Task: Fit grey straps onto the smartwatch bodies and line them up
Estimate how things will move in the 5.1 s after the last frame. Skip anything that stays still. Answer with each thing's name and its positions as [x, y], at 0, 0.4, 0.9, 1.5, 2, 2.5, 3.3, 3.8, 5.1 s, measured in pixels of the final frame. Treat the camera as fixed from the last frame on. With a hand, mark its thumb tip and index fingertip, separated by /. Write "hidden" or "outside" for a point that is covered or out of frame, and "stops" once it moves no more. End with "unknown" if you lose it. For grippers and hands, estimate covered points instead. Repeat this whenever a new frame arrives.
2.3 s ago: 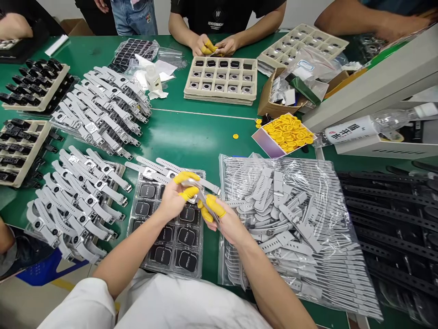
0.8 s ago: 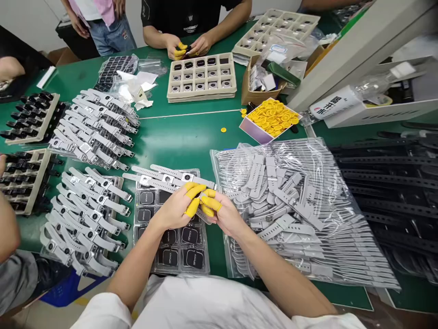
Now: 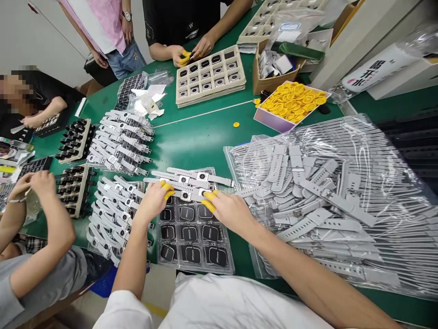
smartwatch body: [166, 198] [166, 198] [163, 196] [202, 184] [211, 194] [213, 192] [209, 192] [180, 179] [214, 194]
grey perforated strap: hidden hidden hidden [274, 165] [208, 208] [213, 203] [214, 205] [196, 202] [209, 219]
grey buckle strap: hidden hidden hidden [287, 175] hidden hidden hidden [218, 196] [221, 200]
left hand: [170, 192]/[173, 191] [161, 204]/[164, 197] [160, 200]/[162, 197] [208, 187]/[207, 180] [207, 201]/[221, 187] [211, 199]/[220, 187] [212, 199]/[216, 186] [186, 180]/[187, 172] [212, 201]/[223, 189]
right hand: [202, 200]/[205, 201] [299, 155]/[313, 149] [290, 160]/[304, 160] [272, 170]/[290, 165] [213, 202]/[217, 207] [215, 196]/[222, 204] [217, 195]/[219, 202] [213, 197]/[217, 202] [213, 198]/[221, 206]

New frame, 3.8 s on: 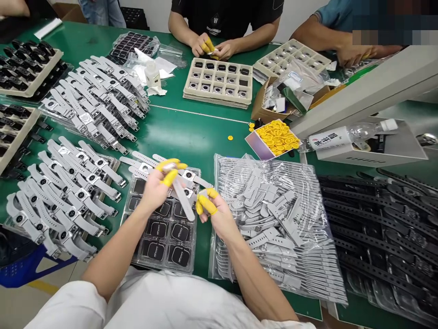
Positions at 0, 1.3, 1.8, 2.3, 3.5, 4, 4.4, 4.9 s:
smartwatch body: [169, 168] [199, 193] [148, 184] [142, 184] stops
smartwatch body: [182, 210] [182, 210] [182, 210] [182, 210] [191, 200] [196, 193] stops
grey perforated strap: [183, 197] [193, 218] [131, 178] hidden [118, 174] stops
grey buckle strap: [203, 196] [206, 201] [184, 198] hidden hidden hidden hidden hidden
grey perforated strap: hidden hidden hidden hidden [279, 182] [205, 209] [203, 204] [203, 204]
left hand: [177, 171]/[178, 163] [196, 199]/[210, 191] [140, 186]/[155, 190] [124, 181]/[131, 184] [193, 204]/[187, 204] [193, 198]/[205, 190] stops
right hand: [199, 196]/[199, 202] [200, 197]/[203, 206] [207, 202]/[205, 195] [266, 191]/[277, 191] [275, 180]/[283, 181] [203, 201]/[199, 207] stops

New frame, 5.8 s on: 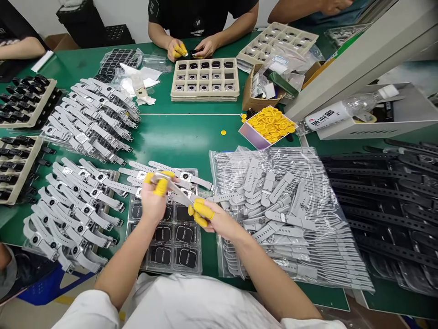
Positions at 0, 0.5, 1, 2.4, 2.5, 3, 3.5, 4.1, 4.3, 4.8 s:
smartwatch body: [157, 179] [194, 198] [196, 197] [185, 215] stops
smartwatch body: hidden hidden hidden hidden hidden hidden [157, 201] [188, 197] stops
grey perforated strap: [178, 192] [198, 223] [202, 221] [170, 209] [172, 209] [170, 208] [170, 208] hidden hidden hidden
grey buckle strap: [198, 203] [202, 205] [203, 204] [200, 220] [201, 221] [204, 224] stops
grey perforated strap: hidden hidden hidden hidden hidden hidden [276, 191] [197, 215] stops
left hand: [165, 179]/[163, 178] [188, 203]/[204, 191] [193, 204]/[205, 189] [159, 205]/[170, 206] [161, 205]/[170, 205] [156, 214]/[161, 214] [156, 211]/[161, 204] [183, 203]/[195, 192] [183, 204]/[197, 193] [186, 205]/[197, 191]
right hand: [193, 203]/[191, 215] [194, 205]/[195, 212] [200, 199]/[202, 207] [207, 222]/[211, 229] [211, 222]/[214, 227] [274, 177]/[287, 185] [275, 185]/[270, 185] [188, 203]/[189, 213] [187, 205]/[189, 216] [192, 200]/[195, 210]

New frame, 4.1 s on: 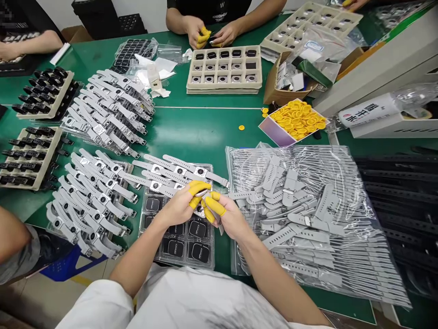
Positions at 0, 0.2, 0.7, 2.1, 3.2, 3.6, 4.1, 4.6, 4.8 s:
smartwatch body: [204, 192] [204, 194] [205, 193] [157, 168] [205, 197] [182, 193] [179, 208] stops
grey perforated strap: [214, 210] [212, 208] [214, 207] [178, 191] [206, 222] [182, 212] [161, 203] stops
grey buckle strap: hidden hidden hidden [208, 202] [212, 203] [201, 201] [195, 214] [198, 216] [198, 216]
left hand: [199, 197]/[213, 187] [199, 199]/[215, 188] [202, 200]/[215, 186] [167, 168]/[164, 166] [202, 204]/[213, 191] [175, 198]/[184, 185] [158, 203]/[165, 203] [150, 214]/[154, 207] [155, 211]/[155, 207]
right hand: [206, 198]/[205, 208] [204, 200]/[205, 211] [210, 195]/[211, 206] [203, 202]/[205, 209] [205, 199]/[209, 208] [202, 208]/[201, 208] [201, 220]/[198, 216] [238, 201]/[233, 194] [240, 196]/[237, 192]

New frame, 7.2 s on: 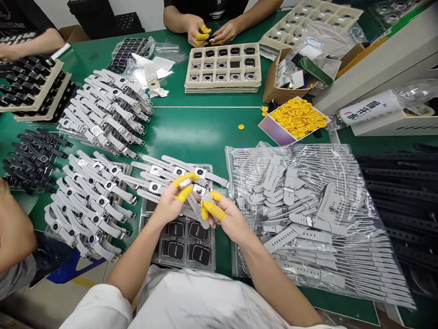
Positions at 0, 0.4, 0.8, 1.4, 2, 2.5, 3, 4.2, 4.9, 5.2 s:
smartwatch body: [185, 183] [200, 196] [203, 196] [199, 198] [151, 210] [152, 206] stops
smartwatch body: [198, 231] [198, 231] [198, 231] [198, 231] [198, 231] [198, 231] [202, 233] [204, 193] [157, 172] [196, 187]
grey perforated strap: [197, 208] [204, 223] [205, 221] [163, 211] [133, 204] [131, 198] stops
grey buckle strap: [208, 199] [206, 202] [209, 203] [207, 203] [167, 214] [170, 215] [170, 215] hidden hidden hidden
grey perforated strap: hidden hidden hidden hidden hidden hidden [263, 200] [210, 206] [183, 189] [205, 213]
grey buckle strap: hidden hidden hidden hidden hidden hidden [269, 202] hidden [209, 211] [209, 199]
left hand: [188, 186]/[192, 176] [195, 200]/[210, 190] [199, 203]/[212, 189] [197, 208]/[208, 189] [131, 203]/[141, 206] [189, 244]/[193, 239] [198, 236]/[195, 239] [202, 201]/[214, 189] [165, 170]/[164, 170] [198, 191]/[204, 180]
right hand: [202, 202]/[204, 209] [204, 202]/[203, 210] [206, 200]/[208, 209] [203, 204]/[203, 210] [174, 221]/[174, 225] [249, 208]/[241, 197] [255, 198]/[259, 196] [208, 198]/[211, 208] [201, 207]/[202, 216] [205, 200]/[206, 207]

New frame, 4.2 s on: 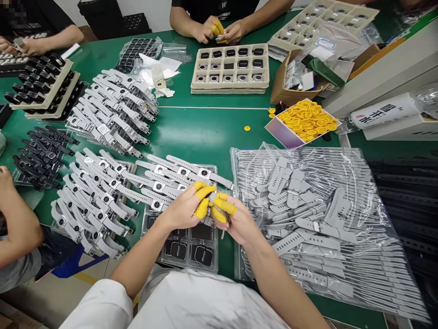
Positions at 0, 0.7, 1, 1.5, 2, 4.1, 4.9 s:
smartwatch body: [209, 194] [163, 171] [201, 187] [210, 194] [210, 197] [202, 231] [202, 231]
smartwatch body: [152, 223] hidden hidden hidden hidden [160, 211] [207, 192]
grey perforated strap: [215, 207] [188, 189] [209, 213] [214, 219] hidden [182, 218] hidden
grey buckle strap: hidden [213, 212] [213, 200] [215, 201] [216, 205] [224, 246] [224, 246]
pair of grey straps: hidden hidden hidden hidden hidden [425, 262] [214, 205]
left hand: [206, 202]/[219, 190] [171, 169]/[169, 169] [202, 191]/[209, 181] [205, 199]/[219, 187] [205, 204]/[217, 191] [162, 220]/[165, 211] [203, 197]/[217, 185]
right hand: [213, 199]/[216, 208] [205, 207]/[206, 217] [210, 201]/[211, 208] [213, 199]/[215, 207] [210, 199]/[212, 206] outside/[436, 257] [211, 200]/[213, 206]

